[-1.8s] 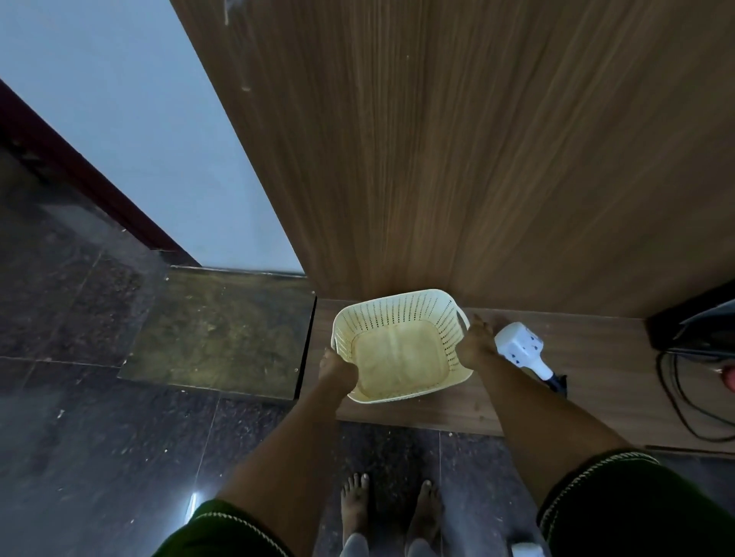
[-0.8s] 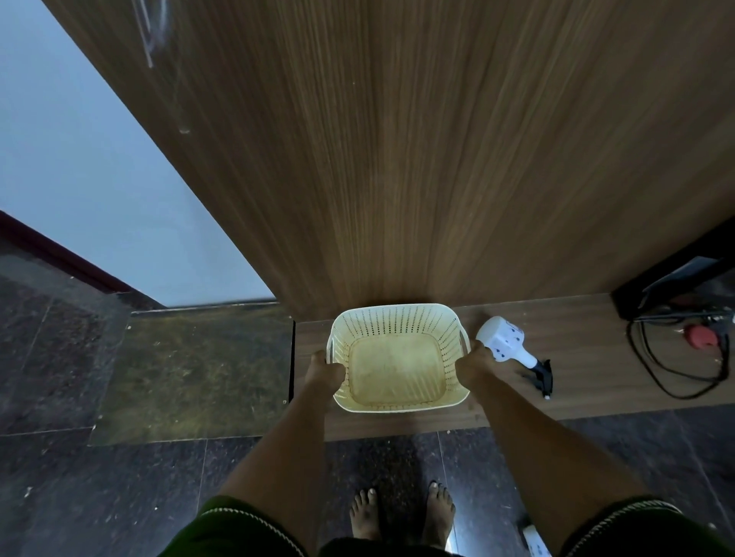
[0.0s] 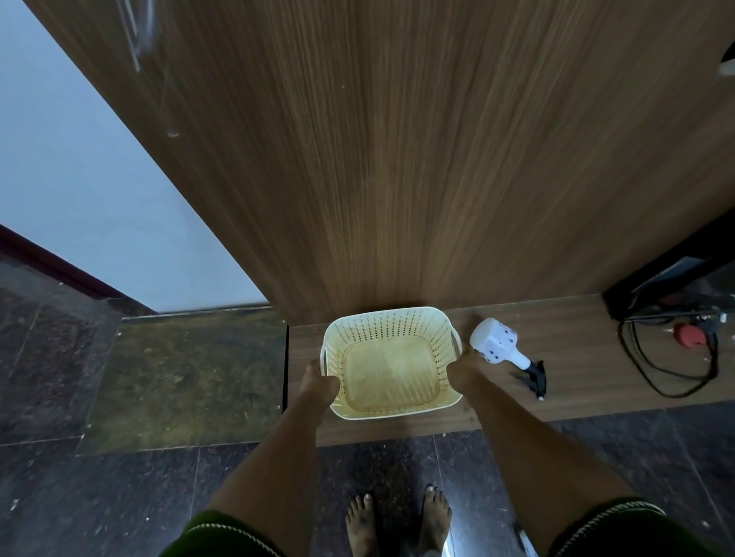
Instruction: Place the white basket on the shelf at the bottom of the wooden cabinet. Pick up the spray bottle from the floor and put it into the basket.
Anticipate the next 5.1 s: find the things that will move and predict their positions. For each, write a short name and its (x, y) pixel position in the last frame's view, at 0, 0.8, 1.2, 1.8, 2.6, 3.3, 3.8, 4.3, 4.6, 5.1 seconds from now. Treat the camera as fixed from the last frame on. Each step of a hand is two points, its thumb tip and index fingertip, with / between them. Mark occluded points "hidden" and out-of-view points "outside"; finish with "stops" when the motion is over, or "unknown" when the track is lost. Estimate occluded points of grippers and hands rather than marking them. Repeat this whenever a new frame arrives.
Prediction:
white spray bottle with black trigger: (503, 347) (503, 347) (513, 347) (504, 351) (488, 300) (365, 349) (361, 359) (362, 355) stops
left hand: (333, 389)/(326, 367) (441, 325)/(441, 333) (512, 320)/(497, 319) (515, 323)/(498, 332) (489, 290)/(453, 293) (347, 355)/(347, 345) (331, 353)/(333, 346) (343, 353)/(344, 342) stops
right hand: (457, 367)/(452, 355) (536, 373)/(549, 381) (548, 359)/(560, 365) (536, 377)/(539, 371) (564, 302)/(558, 295) (375, 324)/(366, 315) (362, 345)/(359, 344) (351, 342)/(353, 338) (361, 338)/(359, 323) (366, 337)/(364, 333)

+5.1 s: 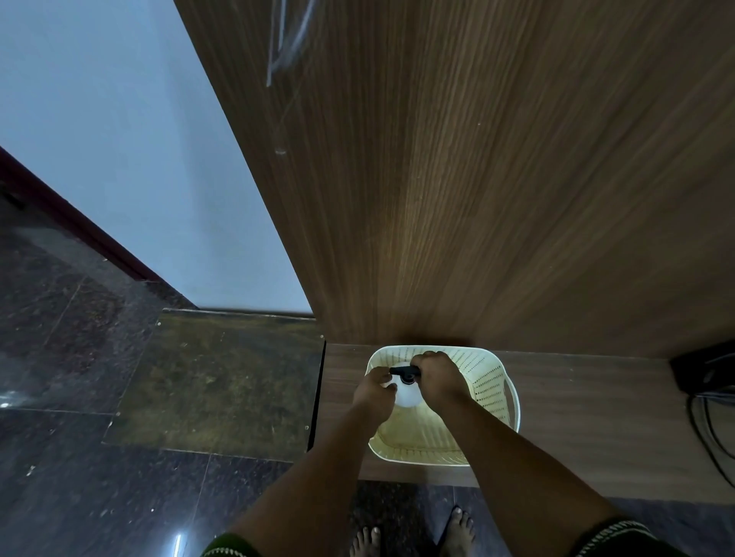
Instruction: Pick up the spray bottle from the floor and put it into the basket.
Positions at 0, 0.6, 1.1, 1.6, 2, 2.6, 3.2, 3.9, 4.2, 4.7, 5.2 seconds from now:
left hand: (390, 387)/(388, 373) (394, 381)/(390, 368) (387, 374)/(381, 361) (349, 417)/(335, 404) outside outside outside outside outside outside outside/(212, 543)
right hand: (415, 374)/(412, 368) (427, 370)/(417, 357) (424, 378)/(425, 356) (405, 400)/(403, 373) (344, 495)/(338, 462) outside outside outside outside outside outside/(250, 532)

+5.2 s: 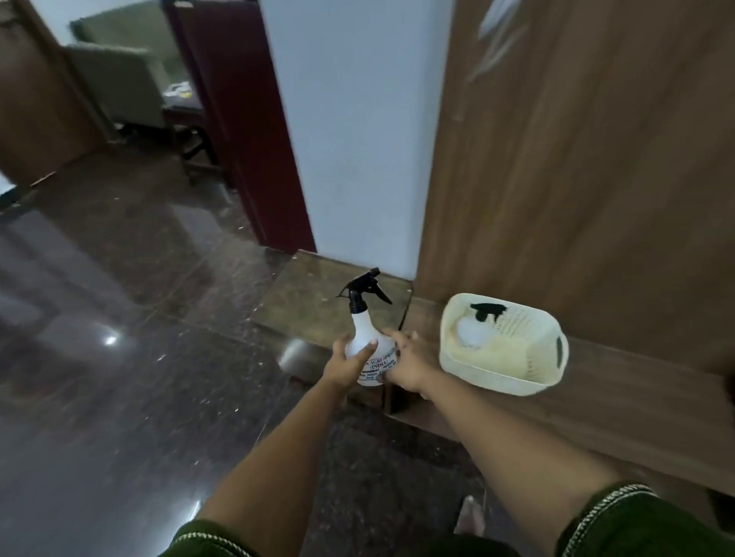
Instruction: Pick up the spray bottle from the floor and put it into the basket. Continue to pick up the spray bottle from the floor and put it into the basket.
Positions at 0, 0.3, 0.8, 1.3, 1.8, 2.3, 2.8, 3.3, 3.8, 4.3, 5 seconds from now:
white spray bottle with black trigger: (369, 342) (471, 347) (532, 336) (545, 316) (532, 314) (528, 320) stops
left hand: (379, 340)/(355, 337) (478, 338)/(460, 330) (538, 329)/(519, 316) (546, 318)/(541, 317) (528, 319)/(532, 323) (527, 328)/(531, 327) (529, 324)/(534, 324) (533, 329)/(524, 324) (537, 329)/(521, 322) (493, 289)/(485, 282) (310, 361)/(291, 359)
right hand: (379, 381)/(382, 330) (472, 366)/(474, 335) (569, 302)/(561, 297) (544, 298)/(546, 301) (538, 316)/(541, 320) (537, 321)/(537, 320) (545, 329)/(543, 318) (553, 331)/(544, 317) (551, 317)/(552, 306) (542, 294)/(544, 286) (365, 316)/(366, 301)

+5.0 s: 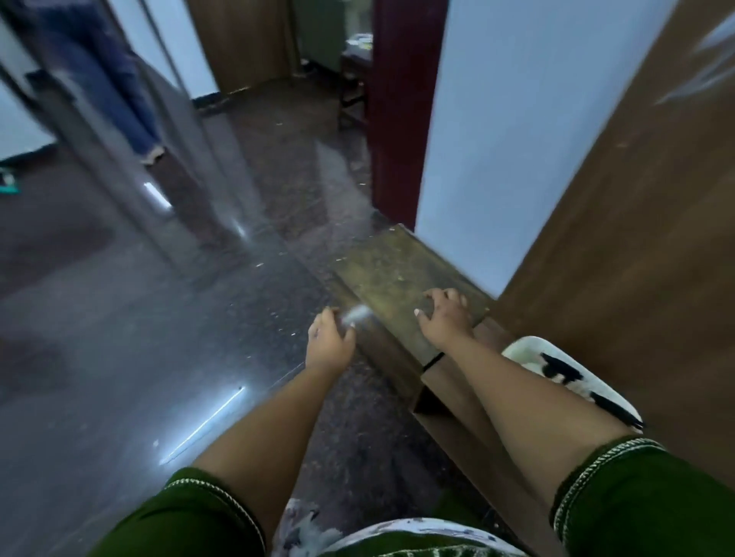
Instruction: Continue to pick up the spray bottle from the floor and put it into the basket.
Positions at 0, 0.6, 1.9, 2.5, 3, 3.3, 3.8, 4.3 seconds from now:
white spray bottle with black trigger: hidden hidden outside outside outside outside outside (60, 537)
left hand: (351, 325)/(337, 315) outside outside outside outside outside outside (6, 542)/outside
right hand: (417, 310)/(427, 297) (44, 444)/(54, 415) outside outside outside outside outside (113, 452)/(120, 442)

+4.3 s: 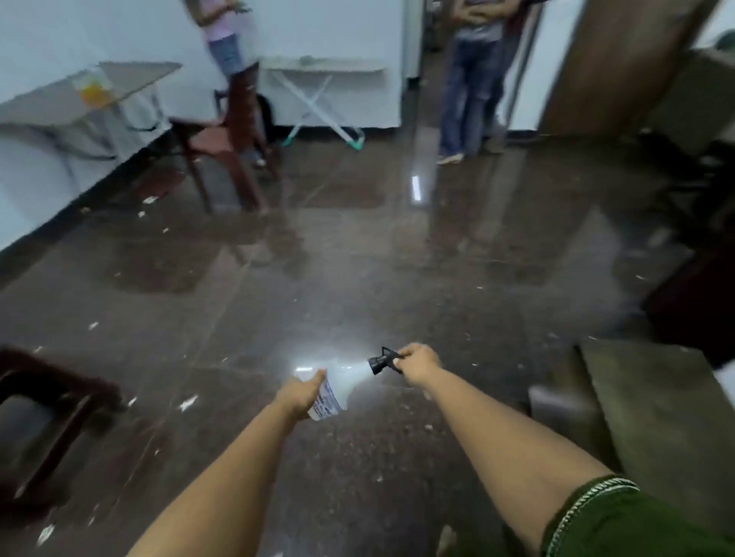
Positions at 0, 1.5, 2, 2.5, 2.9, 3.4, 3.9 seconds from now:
white spray bottle with black trigger: (341, 385) outside outside outside outside outside outside
left hand: (329, 364)/(311, 389) outside outside outside outside outside outside
right hand: (395, 360)/(396, 357) outside outside outside outside outside outside

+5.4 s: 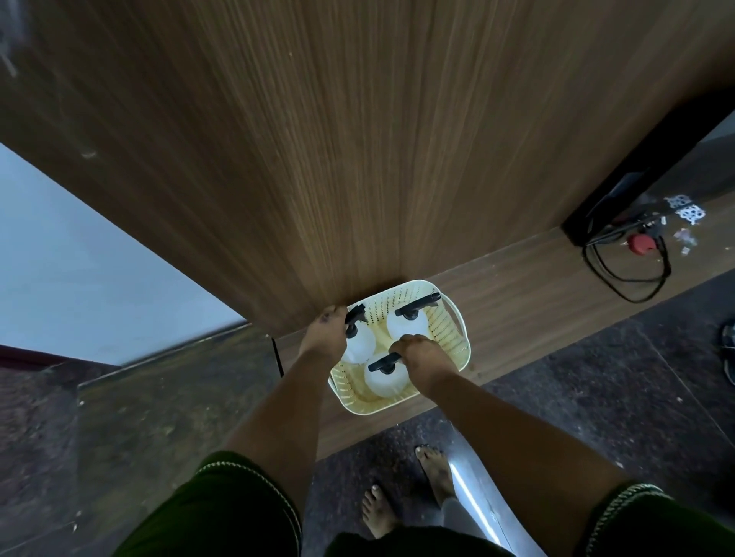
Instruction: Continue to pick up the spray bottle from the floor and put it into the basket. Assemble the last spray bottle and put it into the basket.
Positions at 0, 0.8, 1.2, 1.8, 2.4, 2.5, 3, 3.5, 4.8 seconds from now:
white spray bottle with black trigger: (357, 338) (365, 333) (364, 332) (370, 329) (355, 318) (352, 316) (352, 316) hidden hidden
black spray head with tube: hidden hidden hidden hidden hidden hidden (620, 546) (620, 546) (610, 524)
left hand: (338, 325)/(341, 319) (344, 319)/(349, 313) (343, 320)/(349, 309) (355, 319)/(352, 296) (397, 324)/(381, 287) (417, 330)/(403, 294) (553, 461)/(542, 421) (598, 528)/(575, 491) (553, 476)/(545, 446)
right hand: (409, 355)/(395, 350) (407, 359)/(393, 355) (411, 366)/(391, 356) (399, 378)/(384, 342) (438, 350)/(451, 328) (461, 364)/(472, 342) (626, 518)/(637, 499) outside (601, 533)/(607, 514)

